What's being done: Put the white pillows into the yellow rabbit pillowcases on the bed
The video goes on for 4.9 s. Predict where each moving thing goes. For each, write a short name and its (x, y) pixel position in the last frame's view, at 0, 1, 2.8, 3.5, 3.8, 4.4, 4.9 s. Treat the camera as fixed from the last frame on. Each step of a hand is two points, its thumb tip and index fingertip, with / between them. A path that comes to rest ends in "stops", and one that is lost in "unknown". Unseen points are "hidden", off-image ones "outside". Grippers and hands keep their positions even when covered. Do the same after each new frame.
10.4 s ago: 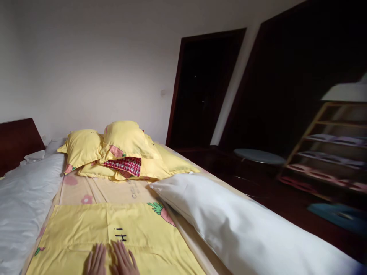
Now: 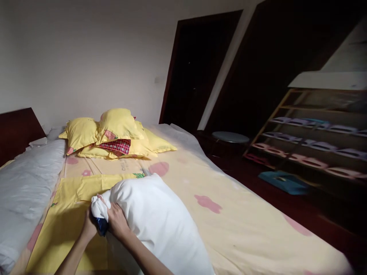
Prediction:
white pillow: (158, 225) (149, 211) (155, 208) (158, 213) (153, 211) (150, 212) (147, 212)
yellow pillowcase with carrot print: (77, 223) (70, 206) (91, 188) (91, 200) (86, 200) (89, 200) (88, 196)
left hand: (102, 209)/(101, 204) (96, 239)/(101, 225) (97, 197)/(99, 197) (93, 207)/(95, 203) (95, 203)/(97, 201) (101, 199)/(103, 201) (103, 193)/(103, 192)
right hand: (105, 214)/(98, 196) (100, 206)/(98, 205) (102, 202)/(98, 193) (108, 215)/(100, 200) (108, 220)/(105, 203) (101, 215)/(99, 206) (115, 208)/(111, 198)

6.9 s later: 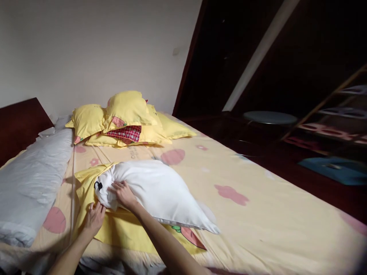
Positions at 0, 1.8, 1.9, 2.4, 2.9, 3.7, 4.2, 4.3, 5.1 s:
white pillow: (154, 193) (154, 203) (157, 203) (155, 207) (154, 209) (152, 212) (151, 210) (153, 210) (153, 198)
left hand: (102, 212)/(106, 207) (122, 238)/(122, 236) (120, 238)/(122, 234) (110, 224)/(110, 216) (115, 227)/(116, 223) unknown
right hand: (115, 194)/(107, 188) (110, 215)/(110, 215) (118, 221)/(111, 217) (122, 193)/(123, 180) unknown

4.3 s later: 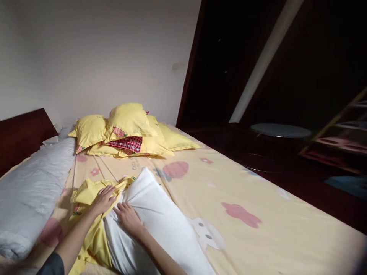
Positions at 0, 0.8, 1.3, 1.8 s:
white pillow: (152, 225) (151, 212) (150, 209) hidden
yellow pillowcase with carrot print: (92, 218) (87, 214) (89, 213) (84, 210)
left hand: (114, 195)/(117, 188) (110, 234)/(112, 230) (110, 232)/(110, 232) (111, 234)/(110, 234)
right hand: (115, 214)/(112, 210) (121, 224)/(110, 216) (118, 211)/(108, 210) unknown

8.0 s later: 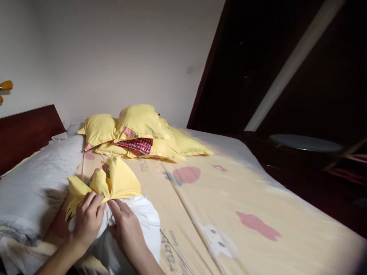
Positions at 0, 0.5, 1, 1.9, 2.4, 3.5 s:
white pillow: (119, 233) (128, 230) (120, 220) (116, 198) (121, 189) (113, 211)
yellow pillowcase with carrot print: (104, 186) (102, 187) (103, 184) (97, 177) (92, 173) (105, 190)
left hand: (100, 200)/(104, 203) (100, 192)/(102, 193) (102, 201)/(106, 200) (97, 196)/(103, 192) (101, 196)/(108, 193) (87, 188)/(89, 193)
right hand: (117, 223)/(104, 202) (141, 241)/(170, 231) (106, 224)/(100, 209) (97, 199)/(94, 189) (97, 180)/(92, 172) (113, 189)/(109, 180)

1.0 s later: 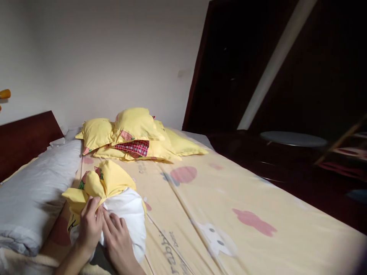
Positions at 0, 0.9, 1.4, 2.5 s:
white pillow: (118, 222) (114, 201) (118, 191) (111, 213)
yellow pillowcase with carrot print: (100, 187) (93, 180) (88, 176) (102, 193)
left hand: (99, 204)/(103, 202) (94, 199)/(100, 195) (97, 198)/(104, 194) (85, 192)/(87, 196)
right hand: (104, 226)/(98, 212) (95, 202)/(92, 192) (94, 183)/(90, 175) (111, 191)/(106, 183)

